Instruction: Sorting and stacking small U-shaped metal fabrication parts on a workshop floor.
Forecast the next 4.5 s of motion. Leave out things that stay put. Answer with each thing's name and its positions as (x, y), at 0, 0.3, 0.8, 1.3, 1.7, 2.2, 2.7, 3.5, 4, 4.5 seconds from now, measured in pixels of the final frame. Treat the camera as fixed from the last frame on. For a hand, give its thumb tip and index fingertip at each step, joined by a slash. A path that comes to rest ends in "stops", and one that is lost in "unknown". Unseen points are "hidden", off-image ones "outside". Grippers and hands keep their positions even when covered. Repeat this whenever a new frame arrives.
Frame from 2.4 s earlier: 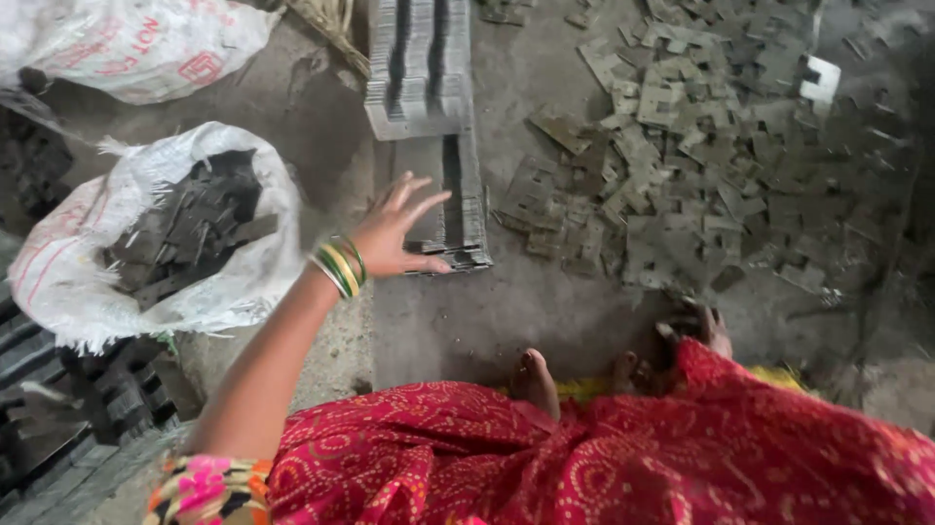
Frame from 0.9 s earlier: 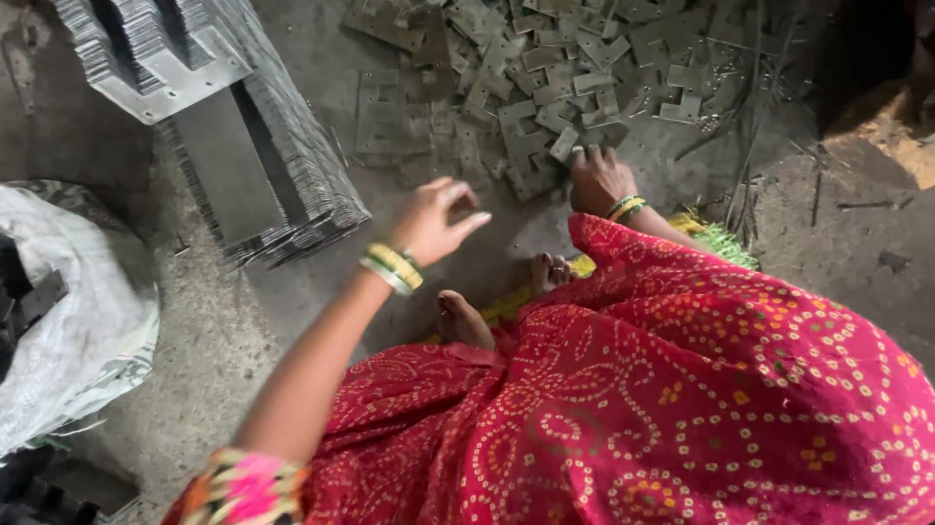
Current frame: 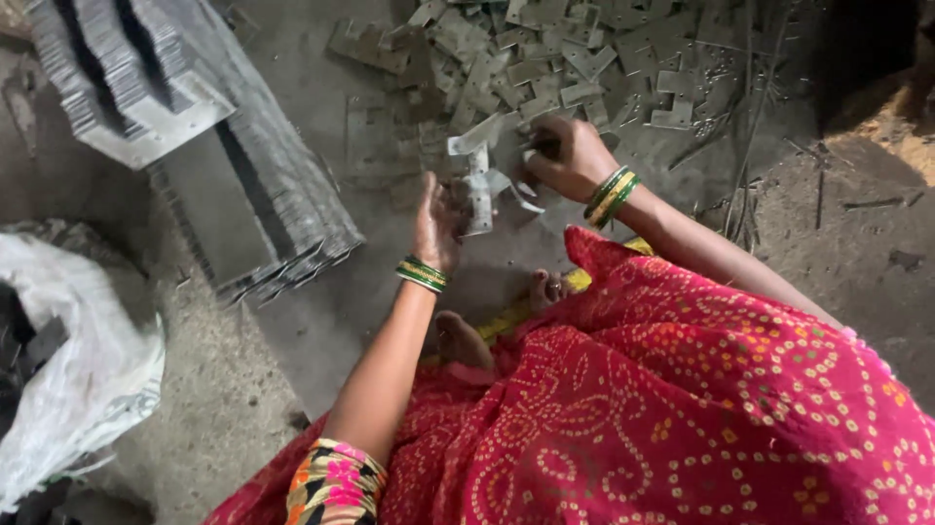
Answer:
bunch of notched metal plates: (476, 190) (483, 193) (481, 180) (493, 177) (478, 175) (485, 171) (476, 184) (465, 176) (468, 177) (438, 173)
left hand: (440, 180)/(462, 171) (481, 196)/(464, 189) (480, 185)/(478, 157) (489, 180)/(486, 166) (473, 179)/(470, 167) (438, 146)/(476, 143) (426, 153)/(459, 144) (410, 154)/(446, 143) (408, 150)/(472, 146) (416, 156)/(447, 153)
right hand: (539, 147)/(536, 135) (595, 114)/(611, 95) (598, 160)/(603, 151) (568, 138)/(562, 108) (548, 52)/(569, 17) (533, 103)/(531, 60) (548, 101)/(514, 88) (534, 94)/(562, 50) (496, 106)/(479, 56) (509, 107)/(496, 72)

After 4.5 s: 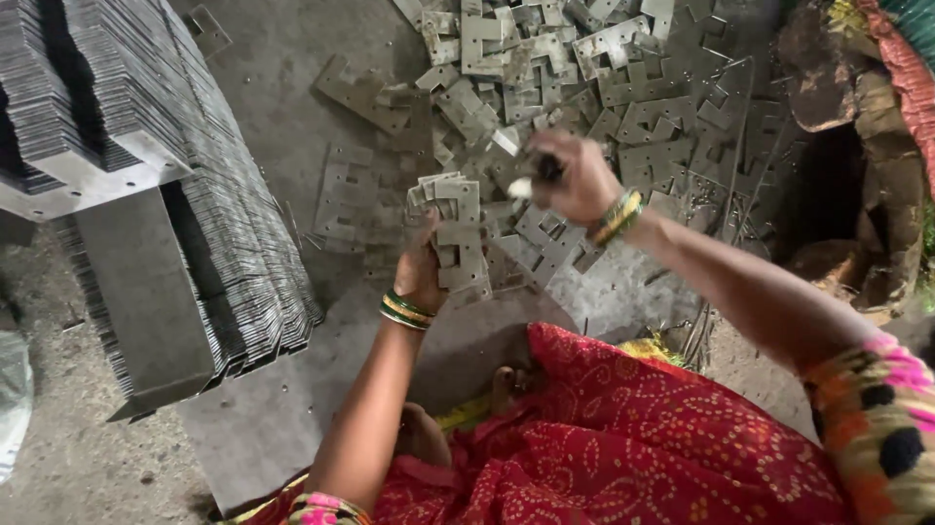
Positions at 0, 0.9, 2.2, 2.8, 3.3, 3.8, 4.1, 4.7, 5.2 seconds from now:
bunch of notched metal plates: (456, 236) (445, 239) (467, 245) (448, 232) (450, 231) (459, 238) (457, 240) (472, 233) (477, 234)
left hand: (439, 216)/(466, 215) (400, 204)/(457, 202) (443, 228)/(464, 209) (431, 209)/(466, 216) (436, 208)/(460, 204) (451, 220)/(465, 212) (450, 218)/(467, 216) (428, 202)/(486, 209) (449, 207)/(481, 210)
right hand: (538, 183)/(531, 145) (521, 168)/(499, 165) (599, 172)/(574, 158) (520, 187)/(496, 170) (586, 267)/(557, 241) (567, 199)/(545, 188) (550, 174)/(524, 169) (612, 216)/(593, 188) (575, 172)/(562, 159)

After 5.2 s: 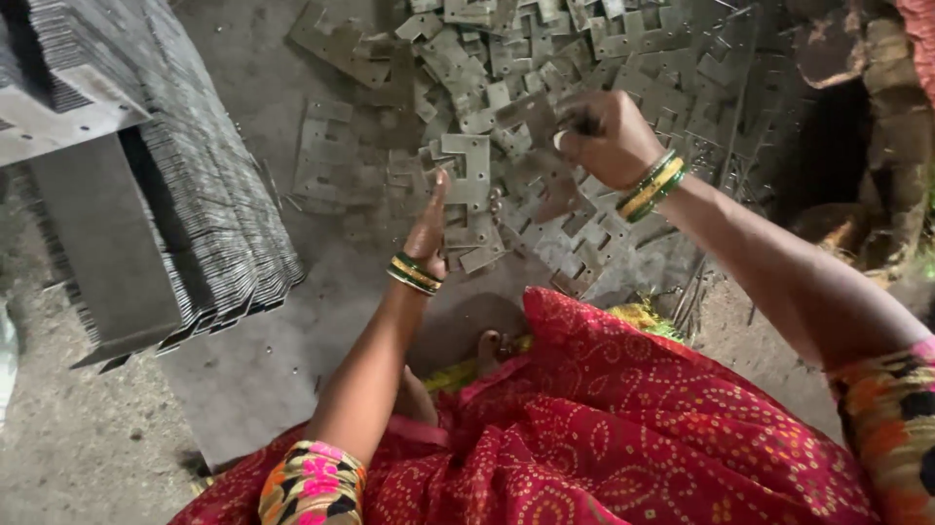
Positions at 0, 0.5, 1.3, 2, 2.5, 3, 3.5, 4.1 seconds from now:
bunch of notched metal plates: (467, 201) (466, 197) (454, 199) (430, 210) (422, 211) (428, 213) (424, 207) (428, 204)
left hand: (438, 172)/(472, 176) (423, 179)/(443, 172) (426, 182)/(438, 170) (379, 175)/(443, 173) (383, 182)/(436, 180) (378, 180)/(442, 182) (390, 185)/(438, 180) (397, 180)/(443, 177)
right hand: (571, 133)/(556, 118) (537, 158)/(518, 141) (572, 148)/(538, 115) (496, 203)/(502, 166) (524, 159)/(517, 125) (529, 216)/(504, 187) (574, 188)/(566, 189) (606, 212)/(579, 208)

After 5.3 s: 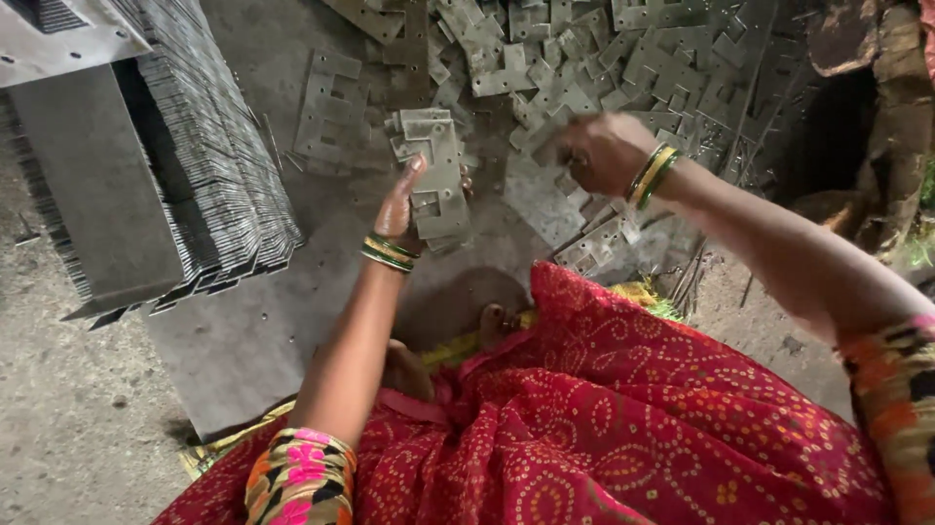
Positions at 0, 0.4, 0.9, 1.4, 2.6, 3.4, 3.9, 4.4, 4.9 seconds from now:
bunch of notched metal plates: (434, 178) (443, 189) (439, 189) (437, 188) (446, 189) (455, 170) (488, 174) (495, 180) (490, 168)
left hand: (416, 158)/(452, 159) (403, 158)/(449, 158) (425, 171)/(458, 164) (426, 172)/(456, 167) (402, 164)/(436, 156) (428, 156)/(446, 141) (472, 157)/(494, 152) (463, 141)/(518, 155) (452, 132)/(498, 137)
right hand: (563, 164)/(552, 152) (564, 173)/(581, 134) (569, 196)/(572, 140) (563, 204)/(564, 158) (526, 170)/(498, 162) (645, 80)/(654, 38) (639, 90)/(635, 85) (633, 123)/(648, 81) (649, 138)/(652, 112)

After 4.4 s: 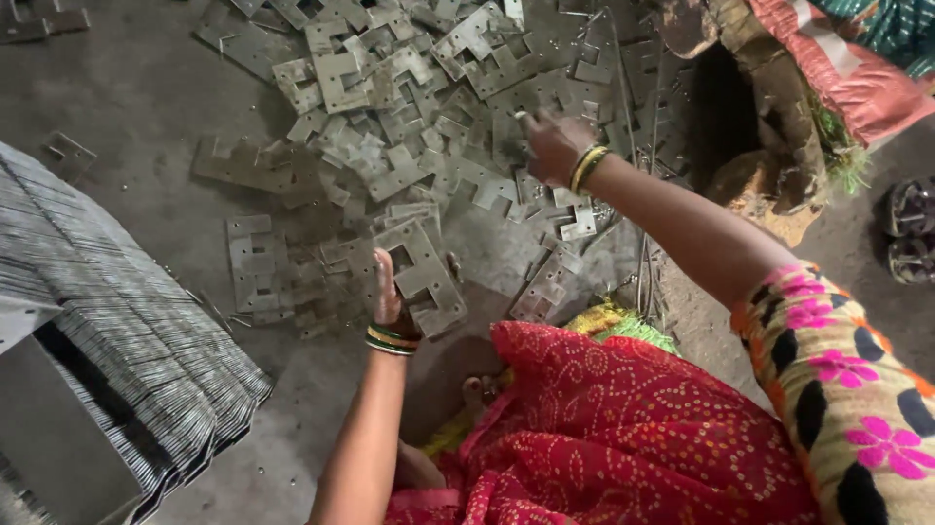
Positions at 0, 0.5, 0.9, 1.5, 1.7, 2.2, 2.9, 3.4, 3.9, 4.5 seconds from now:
bunch of notched metal plates: (419, 273) (410, 264) (409, 265) (403, 267) (409, 264) (405, 257) (270, 304) (36, 424) (50, 430) outside
left hand: (375, 253)/(433, 241) (359, 251)/(409, 231) (385, 262)/(395, 251) (372, 265)/(405, 248) (373, 267)/(403, 246) (380, 271)/(407, 256) (286, 321)/(289, 285) (72, 512)/(21, 441) (66, 503)/outside outside
right hand: (533, 163)/(530, 122) (544, 182)/(539, 156) (550, 180)/(555, 158) (505, 145)/(505, 112) (499, 158)/(489, 144) (536, 105)/(531, 90) (329, 299)/(281, 247) (108, 480)/outside (110, 459)/(4, 367) (61, 500)/outside

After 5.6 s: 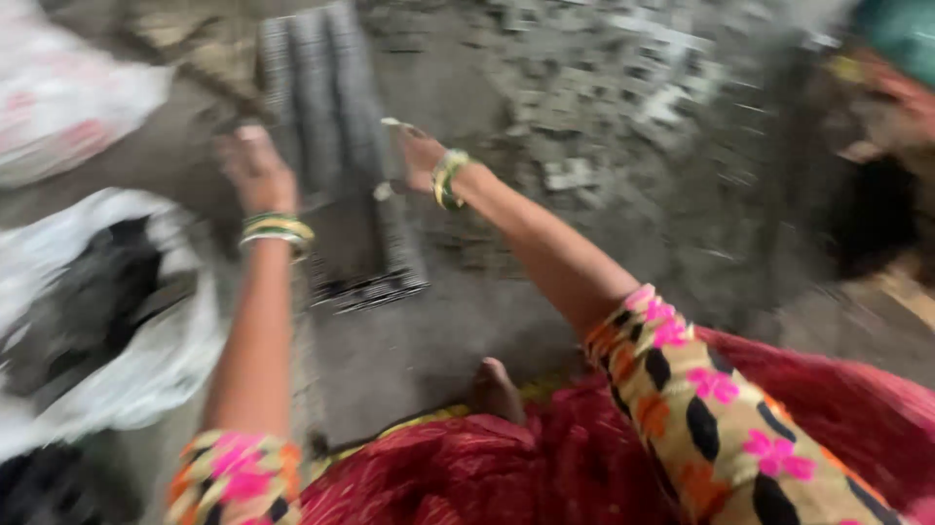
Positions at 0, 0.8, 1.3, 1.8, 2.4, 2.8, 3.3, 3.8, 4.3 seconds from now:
long thin metal tongs: hidden (819, 225) (840, 266) (854, 289) (776, 249) (874, 354) (778, 253) (718, 234) (756, 193)
left hand: (261, 135)/(237, 128) (439, 292)/(435, 233) (442, 286)/(445, 231) (451, 290)/(457, 227) (454, 291)/(457, 229) stops
right hand: (417, 182)/(404, 142) (779, 312)/(799, 309) (799, 344)/(820, 323) (813, 366)/(847, 340) (770, 343)/(798, 302) (827, 370)/(843, 326) (833, 349)/(843, 310) (799, 306)/(785, 270) (798, 241)/(797, 203)

